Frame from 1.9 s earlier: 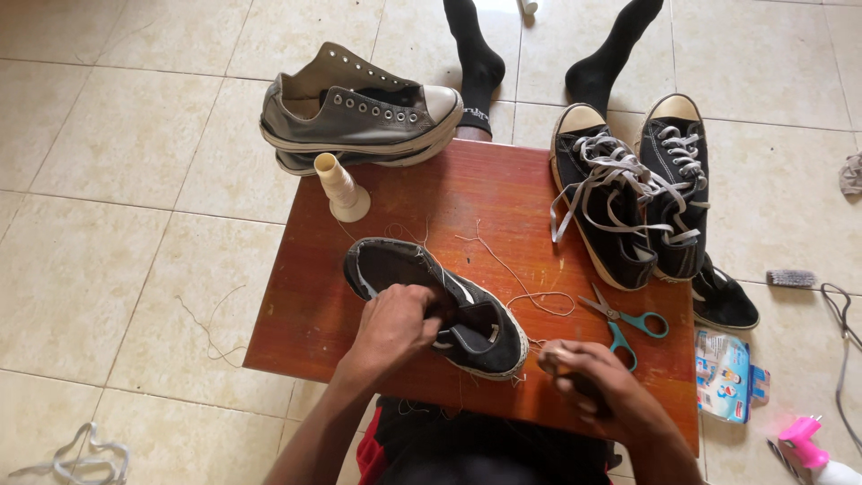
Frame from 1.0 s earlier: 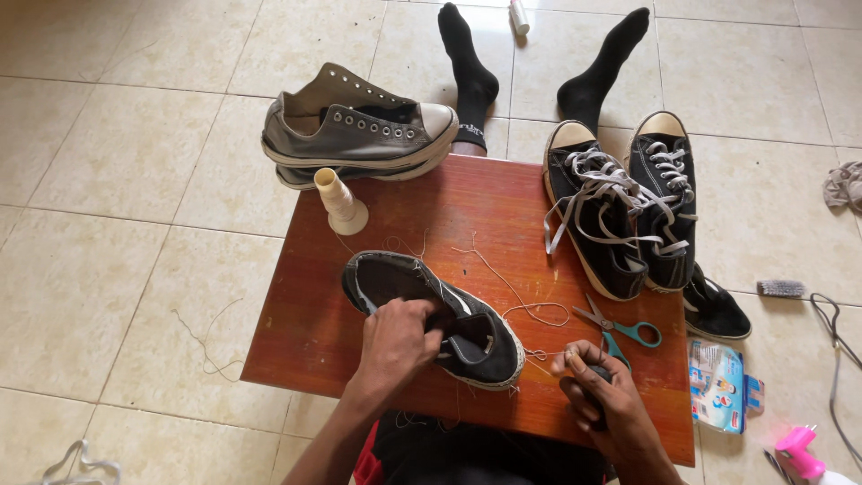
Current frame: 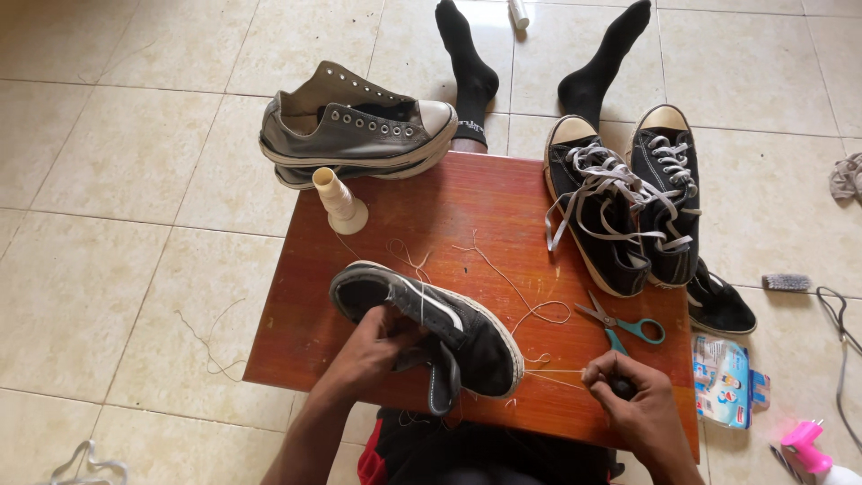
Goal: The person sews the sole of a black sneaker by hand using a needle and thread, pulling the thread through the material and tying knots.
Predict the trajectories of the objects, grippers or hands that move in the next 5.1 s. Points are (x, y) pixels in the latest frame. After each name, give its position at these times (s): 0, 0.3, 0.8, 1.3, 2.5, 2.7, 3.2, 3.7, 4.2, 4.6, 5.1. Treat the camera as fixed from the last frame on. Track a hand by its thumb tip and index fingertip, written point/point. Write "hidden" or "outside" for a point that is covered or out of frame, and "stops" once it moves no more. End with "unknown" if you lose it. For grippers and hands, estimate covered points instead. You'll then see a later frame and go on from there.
black sneaker with white side stripe: (434, 329) (433, 328) (429, 307) (424, 314) (423, 313) (424, 313) (420, 315) (429, 323) stops
black-handled sewing awl: (620, 387) (609, 388) (566, 365) (540, 350) (637, 236) (582, 226) (549, 338) (566, 369) (565, 392) stops
cream sewing thread: (531, 310) (530, 311) (529, 311) (528, 311) (533, 277) (507, 281) (504, 283) (511, 288) stops
left hand: (431, 328)/(437, 323) (420, 317)/(422, 305) (427, 292)/(437, 298) (417, 311)/(426, 313) (417, 296)/(423, 300) (419, 295)/(422, 299) (416, 297)/(424, 294) (405, 279)/(419, 293) (402, 179)/(413, 178) (409, 174)/(396, 185) (400, 211)/(362, 199)
right hand: (585, 379)/(589, 387) (566, 387)/(581, 392) (547, 357)/(541, 332) (511, 349)/(509, 322) (600, 173)/(586, 159) (542, 221)/(557, 182) (502, 345)/(509, 351) (526, 359)/(532, 374) (526, 382)/(531, 395) stops

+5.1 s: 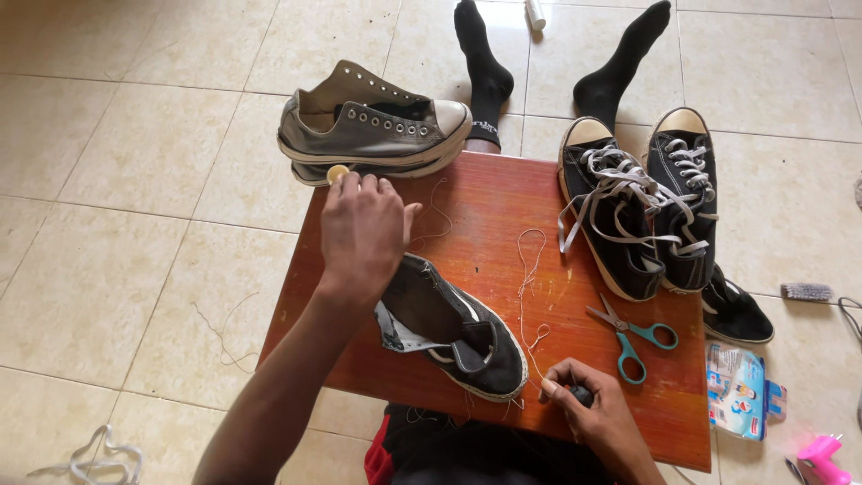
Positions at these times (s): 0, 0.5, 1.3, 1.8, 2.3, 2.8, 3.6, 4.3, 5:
black-handled sewing awl: (580, 396) (581, 400) (582, 397) (582, 396) (583, 399) (596, 391) (564, 406) (563, 405) (557, 390)
cream sewing thread: (524, 294) (524, 297) (526, 295) (524, 296) (529, 298) (552, 300) (543, 287) stops
left hand: (418, 209)/(381, 197) (438, 321)/(427, 327) (439, 331)/(423, 333) (425, 334)/(415, 327) (439, 336)/(412, 329) (489, 344)/(447, 334) (477, 359)/(462, 350) (476, 359)/(457, 353) (491, 356)/(473, 355)
right hand: (541, 383)/(548, 398) (544, 387)/(548, 401) (545, 383)/(549, 396) (547, 379)/(549, 390) (563, 368)/(563, 376) (582, 372)/(569, 353) (539, 404)/(532, 386) (538, 402)/(531, 387) (540, 392)/(537, 391)

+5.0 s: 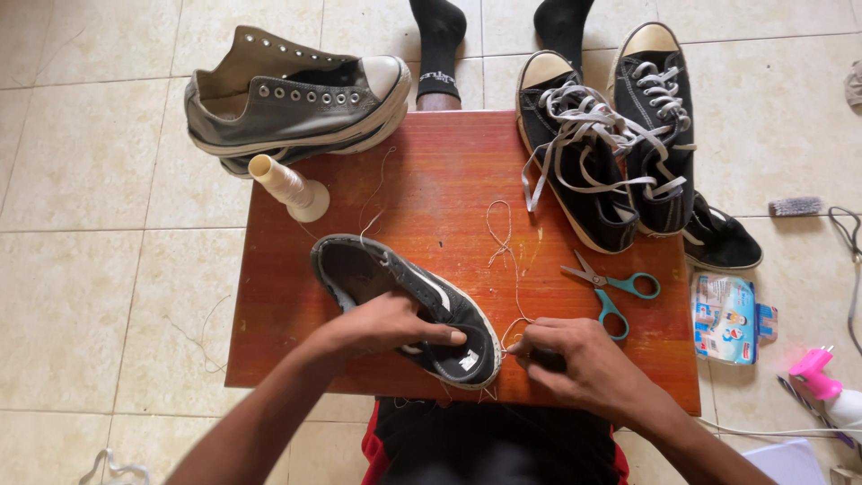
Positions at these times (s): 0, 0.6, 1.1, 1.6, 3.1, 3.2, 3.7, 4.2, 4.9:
black-handled sewing awl: (543, 358) (532, 355) (523, 354) (519, 352) (525, 351) (529, 350) (528, 351) (526, 353) (525, 358)
cream sewing thread: (512, 269) (512, 269) (512, 269) (512, 269) (512, 269) (512, 269) (512, 269) (485, 266) (454, 291)
left hand: (465, 339)/(449, 337) (461, 340)/(463, 345) (471, 351)/(474, 351) (474, 353)/(471, 351) (389, 308)/(383, 319) (379, 289)/(377, 287) (396, 291)/(384, 298) (351, 295)/(347, 308) (327, 323)/(336, 330)
right hand: (526, 363)/(522, 362) (519, 360)/(519, 358) (515, 359)/(520, 358) (511, 360)/(511, 355) (506, 352)/(510, 352) (509, 350)/(512, 350) (507, 350)/(510, 353) stops

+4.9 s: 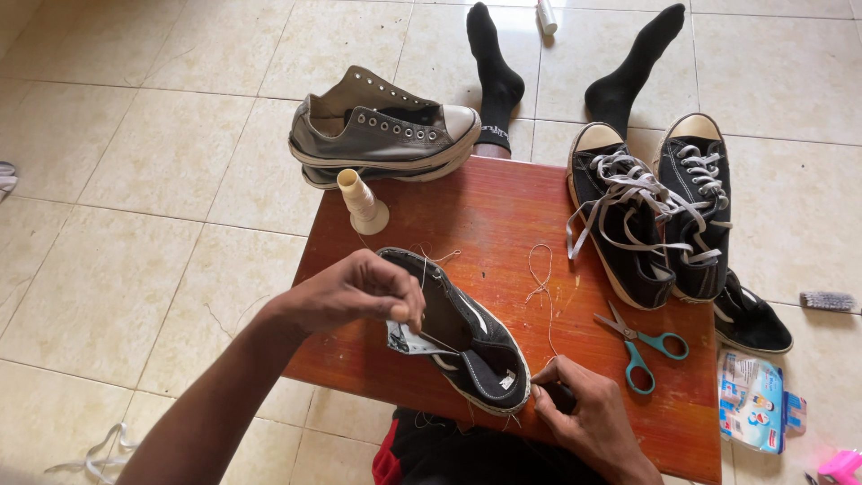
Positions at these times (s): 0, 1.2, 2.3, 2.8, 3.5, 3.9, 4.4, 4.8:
black-handled sewing awl: (556, 395) (542, 392) (548, 410) (552, 397) (565, 411) (566, 408) (562, 396) (564, 397)
cream sewing thread: (545, 294) (542, 289) (548, 296) (549, 293) (548, 322) (547, 321) stops
left hand: (407, 317)/(409, 326) (462, 347)/(457, 348) (462, 347)/(448, 343) (462, 344)/(460, 344) (465, 351)/(454, 346) (465, 345)/(458, 350) (455, 347)/(446, 339) (413, 227)/(405, 241)
right hand: (534, 388)/(539, 391) (525, 390)/(532, 392) (523, 415)/(546, 402) (546, 411)/(549, 396) (535, 407)/(580, 414) (526, 423)/(576, 411) (507, 412)/(546, 396) (507, 411)/(546, 395)

